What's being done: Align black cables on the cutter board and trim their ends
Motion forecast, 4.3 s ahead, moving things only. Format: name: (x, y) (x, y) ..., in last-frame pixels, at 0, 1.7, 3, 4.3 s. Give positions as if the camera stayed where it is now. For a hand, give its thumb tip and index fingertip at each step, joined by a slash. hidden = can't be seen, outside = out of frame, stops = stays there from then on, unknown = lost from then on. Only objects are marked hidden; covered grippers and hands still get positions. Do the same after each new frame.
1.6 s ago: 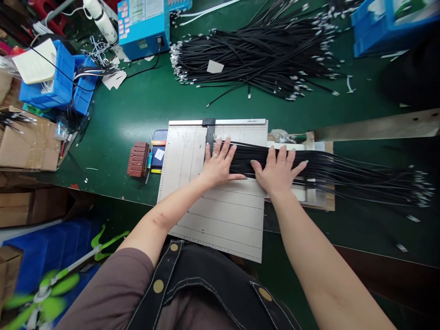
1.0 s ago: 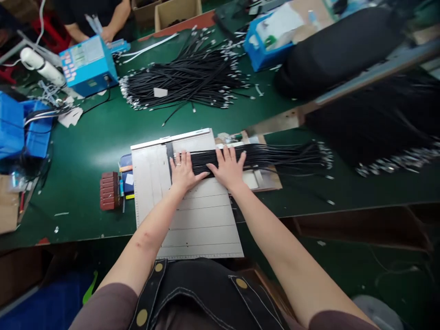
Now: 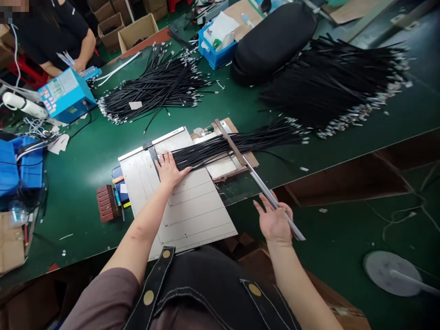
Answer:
bundle of black cables: (232, 145) (184, 207) (437, 55) hidden
metal cutter blade arm: (254, 175) (230, 98) stops
small white paper label: hidden hidden (153, 205) (377, 42)
left hand: (188, 169)/(169, 155) (163, 191)/(167, 173) (149, 204)/(139, 204) (362, 59)/(309, 72)
right hand: (263, 201)/(256, 188) (184, 221)/(192, 209) (381, 63)/(379, 58) (379, 45)/(380, 49)

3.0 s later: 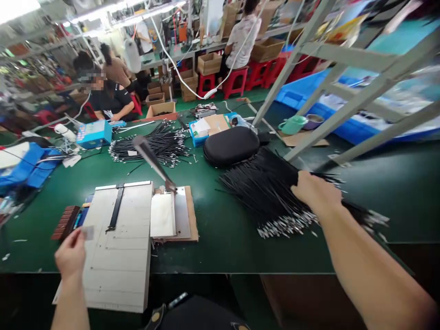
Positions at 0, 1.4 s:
small white paper label: (87, 233) (311, 165)
left hand: (81, 230)/(78, 227) (297, 174)/(261, 169)
right hand: (288, 184)/(290, 180) (313, 168)/(313, 172)

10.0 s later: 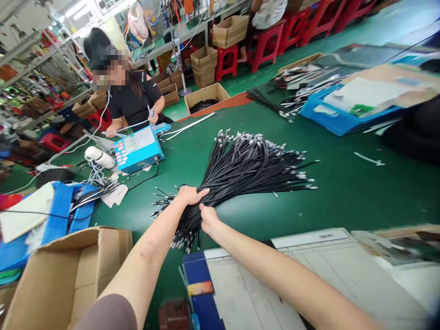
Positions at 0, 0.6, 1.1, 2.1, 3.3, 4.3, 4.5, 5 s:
large pile of black cables: (230, 179) (208, 199) (214, 195) (210, 200) (193, 197) stops
left hand: (209, 189)/(195, 194) (188, 207)/(177, 200) (189, 233)/(181, 206) (181, 209)/(178, 193) unknown
right hand: (192, 199)/(192, 199) (184, 236)/(184, 235) (188, 225)/(189, 223) unknown

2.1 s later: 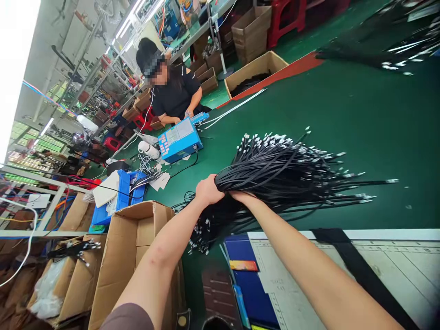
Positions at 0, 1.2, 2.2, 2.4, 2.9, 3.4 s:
large pile of black cables: (258, 188) (237, 185) stops
thick bundle of black cables: hidden (176, 284) outside outside outside outside
left hand: (223, 193)/(219, 178) outside/(155, 287) outside outside unknown

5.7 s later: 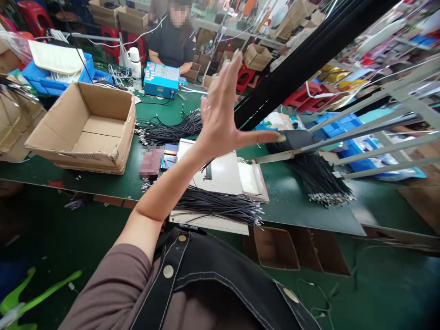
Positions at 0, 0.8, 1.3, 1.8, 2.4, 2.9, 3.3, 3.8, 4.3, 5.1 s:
bundle of black cables: hidden (328, 172) (291, 181) (273, 185) (276, 181) (276, 179) (275, 178) (273, 176) stops
left hand: (253, 139)/(237, 137) (255, 180)/(254, 186) (217, 161)/(213, 161) (253, 205)/(245, 186) (225, 194)/(218, 176) (227, 191)/(219, 175) (223, 184)/(214, 170) (222, 181)/(216, 168) (223, 182)/(214, 167) (222, 171)/(214, 159)

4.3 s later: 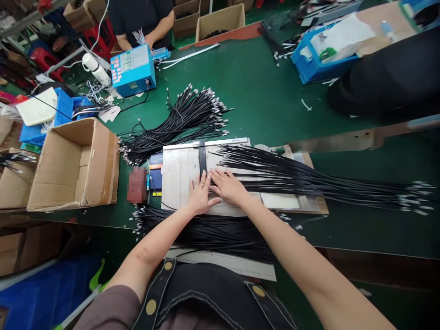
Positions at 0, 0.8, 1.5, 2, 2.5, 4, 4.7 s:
left hand: (223, 199)/(212, 176) (222, 183)/(210, 165) (224, 182)/(216, 166) (215, 177)/(205, 162) (232, 187)/(216, 169) (229, 176)/(221, 159) (237, 180)/(223, 162)
right hand: (213, 185)/(211, 172) (233, 182)/(230, 171) (222, 177)/(217, 167) (211, 182)/(210, 169) (239, 179)/(238, 164) (227, 169)/(225, 158) (231, 171)/(230, 160)

